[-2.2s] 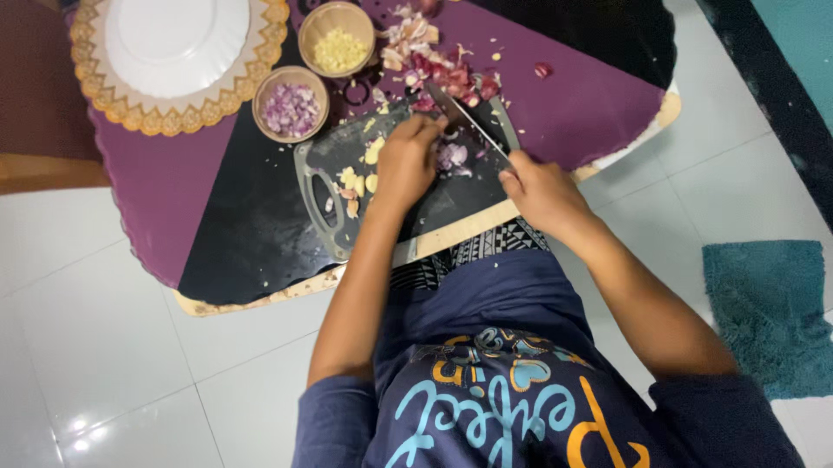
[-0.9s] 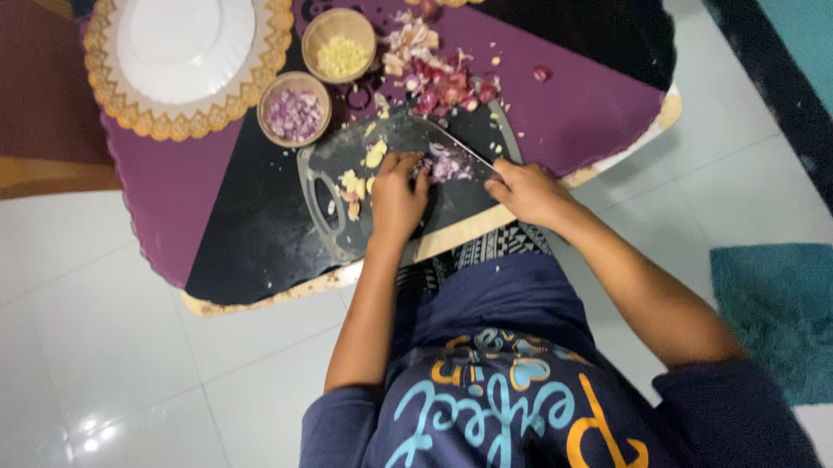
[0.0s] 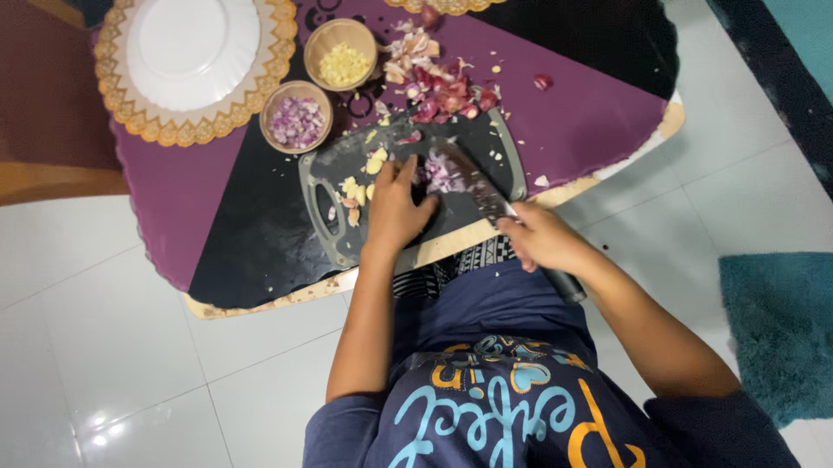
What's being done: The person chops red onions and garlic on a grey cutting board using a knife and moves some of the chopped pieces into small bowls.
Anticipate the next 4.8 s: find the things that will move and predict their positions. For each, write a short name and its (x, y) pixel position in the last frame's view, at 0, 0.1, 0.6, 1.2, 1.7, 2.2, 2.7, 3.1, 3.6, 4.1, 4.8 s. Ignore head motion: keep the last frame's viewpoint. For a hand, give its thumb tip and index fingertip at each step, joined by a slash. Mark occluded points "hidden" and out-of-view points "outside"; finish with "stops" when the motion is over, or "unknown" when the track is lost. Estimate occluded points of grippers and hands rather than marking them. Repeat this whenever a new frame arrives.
kitchen knife with black handle: (497, 208) (511, 207) (493, 208) (445, 202) (387, 168) (455, 175) (490, 211) (478, 197) (486, 201) (487, 214) (471, 181)
peeled garlic clove pieces: (376, 161) (376, 161) (376, 161) (376, 161) (376, 161) (376, 161) (383, 161) (410, 184) (430, 176) (437, 175) (439, 169)
left hand: (434, 199)/(414, 156) (439, 210)/(413, 156) (427, 163)/(414, 139) (403, 157)/(394, 114) (312, 100)/(310, 78) (315, 114)/(298, 63) (383, 168)/(384, 152) (415, 173)/(407, 166) (437, 191)/(429, 174) (440, 179)/(433, 176) (435, 180)/(435, 174)
right hand: (506, 222)/(511, 230) (512, 220)/(513, 229) (496, 225)/(497, 233) (441, 218)/(440, 225) (385, 175)/(392, 186) (455, 193)/(464, 197) (501, 228)/(505, 224) (479, 209)/(489, 209) (488, 223)/(499, 218) (495, 236)/(503, 231) (485, 208)/(492, 203)

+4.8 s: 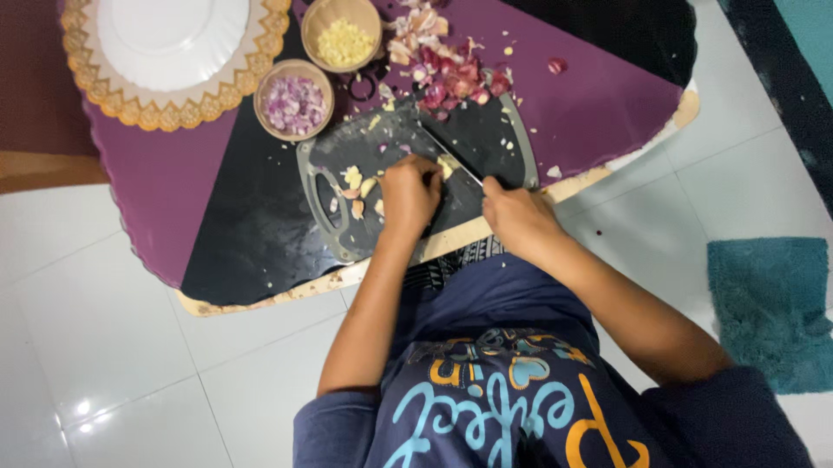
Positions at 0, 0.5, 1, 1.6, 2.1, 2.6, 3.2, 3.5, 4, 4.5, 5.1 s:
kitchen knife with black handle: (475, 178) (473, 187) (467, 183) (471, 173) (495, 161) (500, 172) (473, 172) (475, 177) (470, 180) stops
left hand: (438, 176)/(438, 171) (439, 177)/(439, 170) (444, 177)/(441, 171) (439, 177)/(436, 163) (438, 193)/(435, 158) (451, 183)/(445, 165) (449, 178)/(445, 174) (447, 178)/(443, 170) (448, 175)/(446, 173) (450, 175)/(449, 168) (445, 181)/(448, 173)
right hand: (489, 206)/(496, 201) (484, 208)/(492, 202) (475, 205)/(483, 199) (480, 190)/(489, 183) (508, 189)/(518, 185) (510, 200)/(520, 195) (485, 196)/(493, 190) (487, 200)/(494, 192) (484, 198)/(491, 191) (479, 199)/(489, 191) (474, 203)/(484, 194)

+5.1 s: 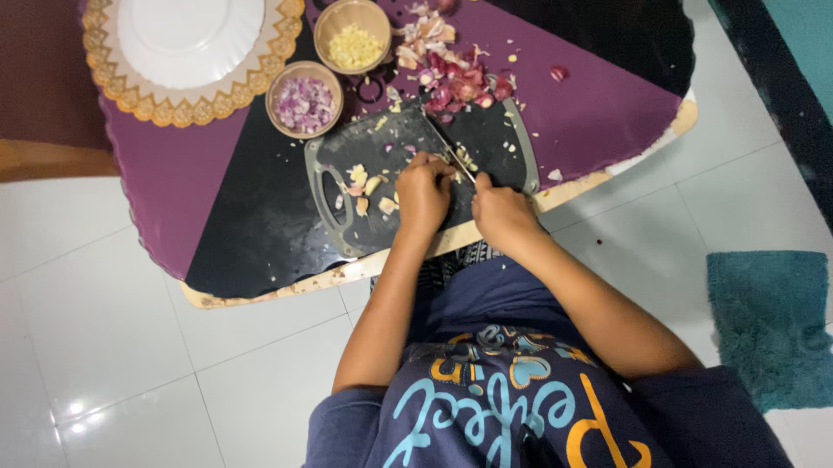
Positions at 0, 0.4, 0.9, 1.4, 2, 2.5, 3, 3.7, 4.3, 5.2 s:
kitchen knife with black handle: (470, 175) (472, 168) (475, 173) (497, 169) (523, 175) (535, 182) (541, 193) (498, 222) (441, 139) (500, 185)
peeled garlic clove pieces: (459, 161) (456, 171) (451, 178) (456, 172) (456, 172) (456, 172) (456, 172) (437, 182) (378, 88) hidden
left hand: (447, 179)/(450, 172) (450, 174)/(451, 168) (430, 172)/(431, 161) (436, 177)/(429, 153) (448, 160)/(447, 152) (455, 132)/(452, 131) (433, 166)/(444, 158) (436, 203)/(429, 173) (377, 97)/(368, 82) (415, 218)/(416, 197)
right hand: (474, 202)/(485, 193) (481, 185)/(491, 188) (479, 193)/(489, 187) (503, 192)/(513, 189) (530, 200)/(535, 189) (537, 201)/(543, 193) (550, 209)/(549, 198) (498, 233)/(494, 233) (442, 152)/(445, 155) (500, 206)/(507, 209)

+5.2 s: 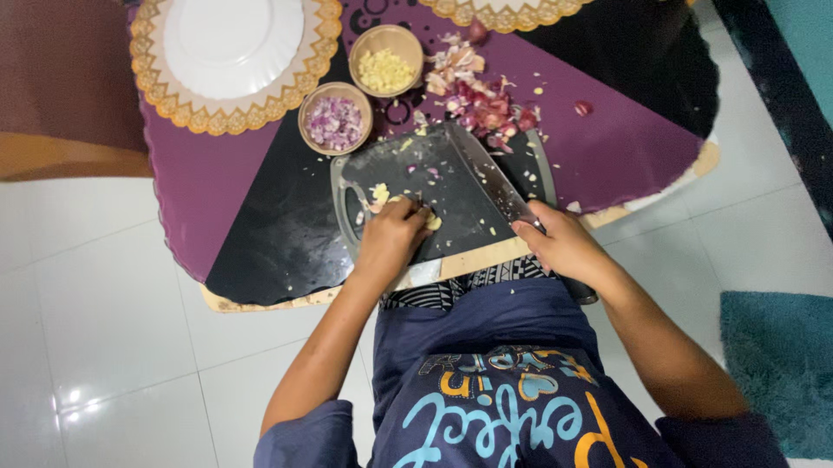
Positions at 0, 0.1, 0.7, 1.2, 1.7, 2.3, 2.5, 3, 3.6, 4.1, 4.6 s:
kitchen knife with black handle: (515, 207) (519, 205) (513, 208) (493, 189) (503, 189) (498, 187) (500, 187) (481, 184) (483, 188) (492, 181) (509, 173)
peeled garlic clove pieces: (432, 221) (441, 212) (470, 182) (470, 176) (471, 176) (470, 178) (470, 175) (481, 173) (478, 172) stops
left hand: (430, 234)/(432, 213) (436, 224)/(439, 206) (468, 190)/(463, 174) (462, 187)/(461, 183) (464, 185)/(462, 184) (467, 187)/(466, 185) (468, 186)/(464, 187) (471, 187)/(469, 183) (465, 194)/(463, 190) (466, 195)/(460, 177) (464, 194)/(458, 178)
right hand: (515, 228)/(522, 231) (520, 225)/(527, 230) (519, 229)/(528, 230) (504, 211)/(509, 205) (510, 211)/(518, 209) (508, 209)/(516, 205) (511, 208)/(519, 203) (495, 204)/(501, 197) (496, 208)/(500, 200) (508, 199)/(513, 195) (516, 194)/(521, 189)

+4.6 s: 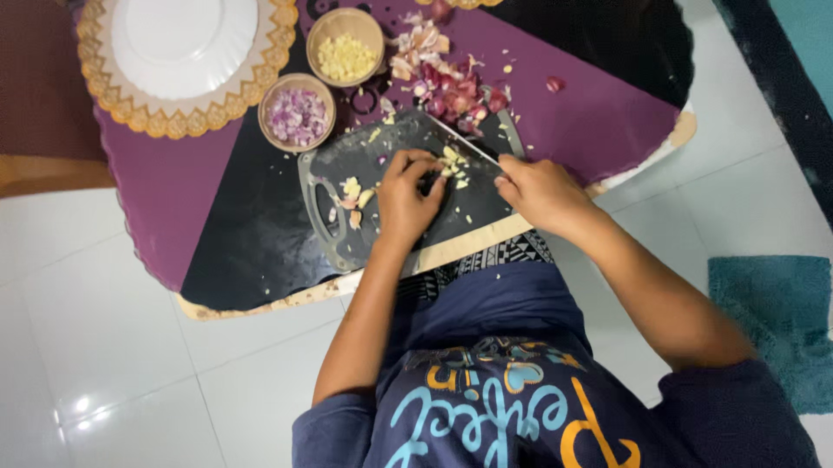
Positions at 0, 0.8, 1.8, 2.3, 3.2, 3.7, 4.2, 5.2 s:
kitchen knife with black handle: (491, 160) (493, 194) (472, 178) (471, 176) (492, 172) (495, 175) (488, 172) (478, 192)
peeled garlic clove pieces: (453, 164) (457, 171) (460, 168) (459, 164) (461, 170) (467, 167) stops
left hand: (446, 185)/(439, 169) (451, 179)/(449, 171) (439, 176)/(448, 167) (442, 174)/(450, 170) (464, 183)/(456, 160) (460, 173)/(457, 171) (458, 173)/(457, 170) (428, 189)/(426, 172)
right hand: (499, 182)/(505, 175) (496, 216)/(508, 215) (479, 197)/(489, 194) (478, 196)/(485, 191) (497, 195)/(509, 191) (500, 197)/(509, 194) (493, 195)/(503, 191) (481, 212)/(494, 208)

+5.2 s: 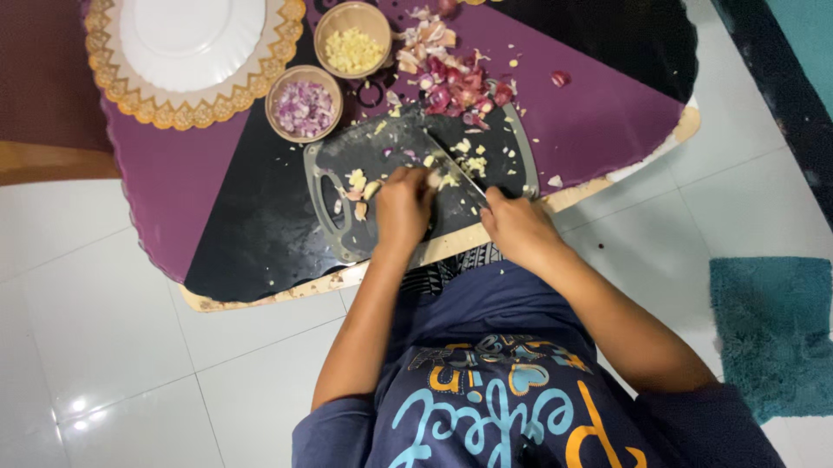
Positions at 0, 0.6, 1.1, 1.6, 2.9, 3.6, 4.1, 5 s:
kitchen knife with black handle: (479, 190) (478, 191) (469, 180) (463, 180) (467, 173) (480, 179) (470, 184) (474, 184)
peeled garlic clove pieces: (435, 179) (443, 175) (445, 174) (442, 176) (449, 175) (451, 170) stops
left hand: (429, 187)/(427, 169) (441, 182)/(435, 167) (437, 179)/(435, 174) (439, 181)/(433, 170) (441, 179)/(440, 171) (447, 184)/(445, 154) (452, 177)/(449, 173) (450, 174)/(447, 170)
right hand: (482, 210)/(495, 207) (483, 213)/(493, 211) (478, 205)/(485, 200) (470, 200)/(476, 193) (471, 196)/(480, 188) (481, 199)/(494, 196) (478, 207)/(485, 202) (483, 207)/(490, 202)

